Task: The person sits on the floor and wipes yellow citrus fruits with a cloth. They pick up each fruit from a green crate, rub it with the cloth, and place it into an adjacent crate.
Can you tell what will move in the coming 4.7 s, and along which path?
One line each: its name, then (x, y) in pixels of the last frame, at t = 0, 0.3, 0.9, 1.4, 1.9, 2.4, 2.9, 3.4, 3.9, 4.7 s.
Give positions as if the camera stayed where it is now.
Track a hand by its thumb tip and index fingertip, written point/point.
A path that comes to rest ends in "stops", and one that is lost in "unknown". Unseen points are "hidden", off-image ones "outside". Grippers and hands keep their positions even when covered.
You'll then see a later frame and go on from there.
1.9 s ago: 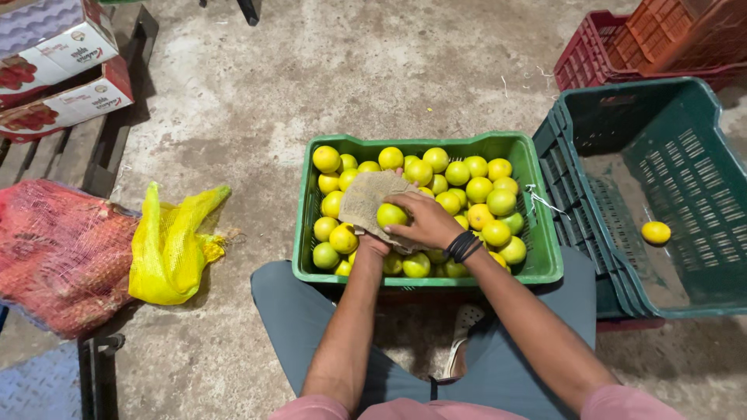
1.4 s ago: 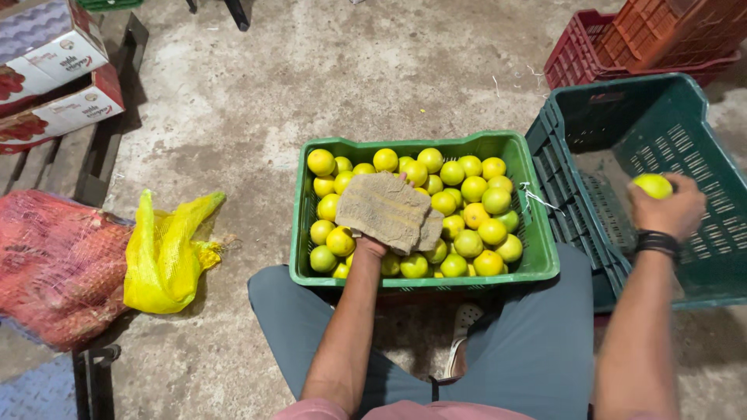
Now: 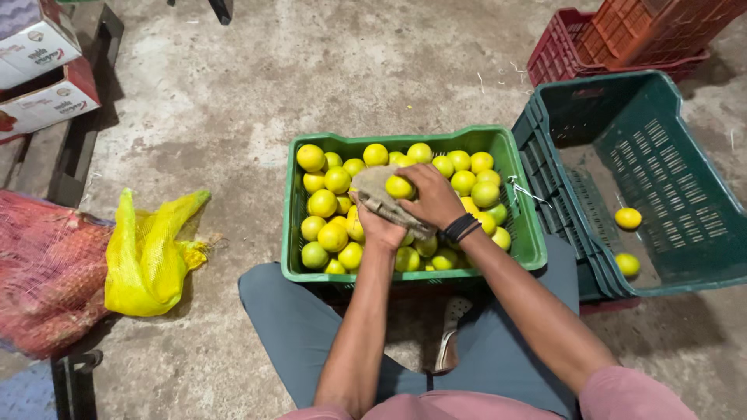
yellow citrus fruit: (399, 186) (398, 205) (393, 194) (394, 197) (402, 210) (396, 210) (397, 201) (408, 204) (401, 207) (394, 210)
left hand: (353, 192)/(385, 173) (362, 204)/(383, 187) (363, 199)/(384, 180) (364, 200)/(386, 182) (368, 201)/(390, 186) (369, 202)/(396, 189) (371, 199)/(394, 188) (369, 199)/(390, 184) (369, 201)/(390, 187) (363, 202)/(387, 188)
right hand: (397, 206)/(397, 176) (400, 196)/(406, 180) (395, 211)/(397, 179) (392, 215)/(394, 184) (398, 225)/(394, 193) (397, 224)/(393, 192) (392, 212)/(390, 181) (401, 222)/(401, 188) (399, 220)/(392, 193) (395, 225)/(389, 193)

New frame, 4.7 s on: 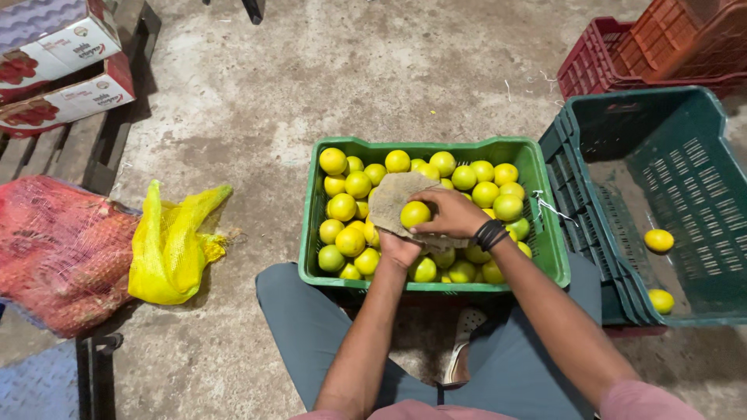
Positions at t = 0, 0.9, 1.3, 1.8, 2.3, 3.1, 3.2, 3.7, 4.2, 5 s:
beige burlap cloth: (403, 204) (405, 206) (401, 206) (405, 205) (409, 212) (421, 220) (420, 214) (424, 221) stops
yellow citrus fruit: (416, 215) (424, 213) (420, 216) (425, 213) (422, 213) (427, 198) (429, 212) (430, 210) (432, 215) (426, 213)
left hand: (385, 205)/(409, 192) (390, 202)/(411, 189) (387, 202)/(409, 189) (386, 203)/(407, 188) (391, 201)/(413, 189) (398, 198)/(415, 186) (392, 201)/(416, 188) (400, 201)/(423, 192) stops
right hand: (416, 230)/(412, 198) (420, 228)/(412, 198) (413, 232)/(408, 199) (420, 223)/(421, 191) (421, 226)/(414, 196) (419, 213)/(418, 184) (428, 218)/(421, 194) (424, 224)/(413, 195) (432, 230)/(419, 201) (428, 229)/(424, 201)

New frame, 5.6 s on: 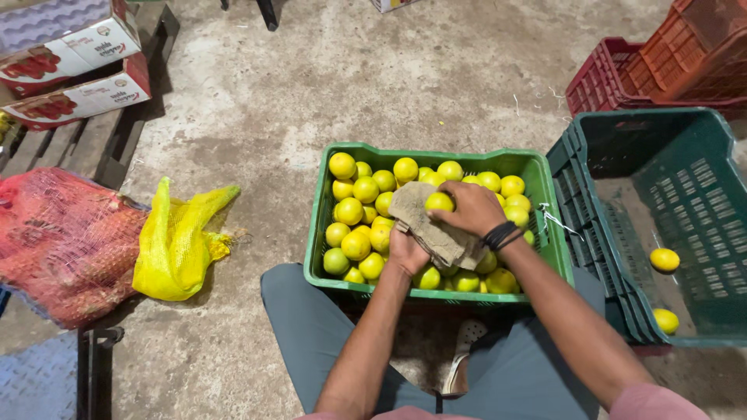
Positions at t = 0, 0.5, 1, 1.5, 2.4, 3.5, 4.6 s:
beige burlap cloth: (430, 225) (423, 218) (427, 219) (428, 221) (431, 219) (438, 219) (422, 207)
yellow citrus fruit: (439, 204) (443, 202) (438, 198) (436, 192) (442, 201) (489, 208) (597, 179)
greenish citrus fruit: (516, 216) (516, 216) (516, 216) (516, 216) (516, 216) hidden (483, 199)
left hand: (407, 204)/(431, 197) (404, 203)/(427, 193) (408, 202)/(427, 194) (415, 204)/(432, 198) (417, 204)/(433, 197) (411, 205)/(436, 196) (385, 201)/(412, 186)
right hand: (430, 215)/(440, 193) (437, 224)/(438, 192) (437, 219)/(427, 191) (438, 216)/(431, 188) (439, 222)/(439, 194) (488, 229)/(494, 192) (480, 214)/(486, 189)

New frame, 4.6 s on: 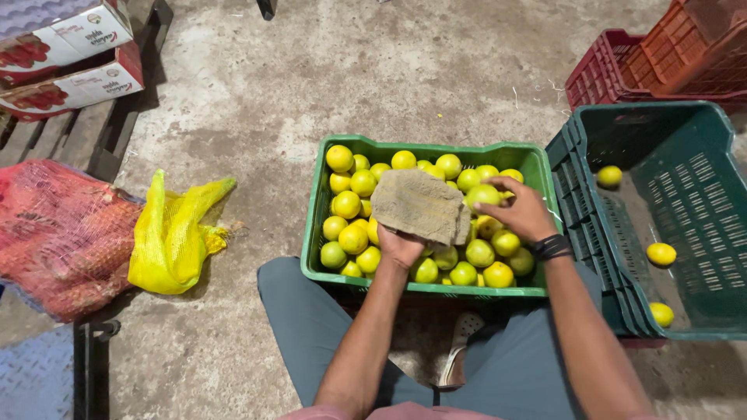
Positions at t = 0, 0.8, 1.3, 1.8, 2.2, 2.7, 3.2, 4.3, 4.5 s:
beige burlap cloth: (420, 207) (405, 207) (408, 208) (404, 210) (404, 205) (405, 208) (406, 205) (408, 213) (407, 206)
greenish citrus fruit: (482, 198) (423, 201) (431, 198) (426, 201) (421, 210) (427, 204) (424, 219) (427, 202) (424, 218)
right hand: (478, 213)/(485, 188) (422, 217)/(427, 192) (423, 210)/(431, 185) (420, 216)/(429, 189) (412, 216)/(434, 207) (416, 218)/(427, 190) (416, 233)/(420, 206) (419, 220)/(422, 188) (424, 235)/(421, 201)

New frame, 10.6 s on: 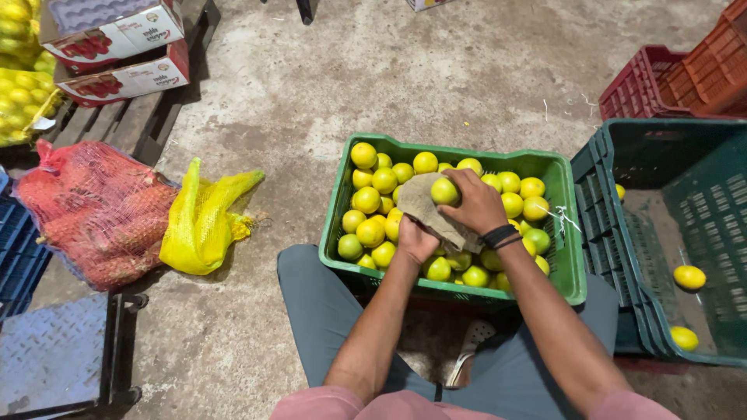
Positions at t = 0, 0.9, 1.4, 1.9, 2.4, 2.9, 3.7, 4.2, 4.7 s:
beige burlap cloth: (428, 210) (431, 212) (430, 208) (428, 207) (428, 207) (429, 208) (449, 216) (452, 227) (475, 210)
greenish citrus fruit: (445, 191) (440, 202) (437, 209) (438, 212) (443, 210) (446, 205) (625, 213) hidden hidden
left hand: (412, 196)/(432, 186) (412, 198)/(434, 187) (410, 198)/(432, 187) (411, 198)/(431, 187) (410, 198)/(433, 188) (410, 198)/(434, 187) (416, 196)/(448, 191) (405, 184)/(401, 177) (427, 213)/(414, 192)
right hand: (436, 211)/(442, 174) (435, 213)/(437, 182) (437, 217)/(431, 188) (435, 228)/(431, 195) (438, 226)/(436, 196) (440, 225)/(445, 191) (531, 199)/(535, 181) (489, 209)/(467, 202) (506, 201)/(487, 192)

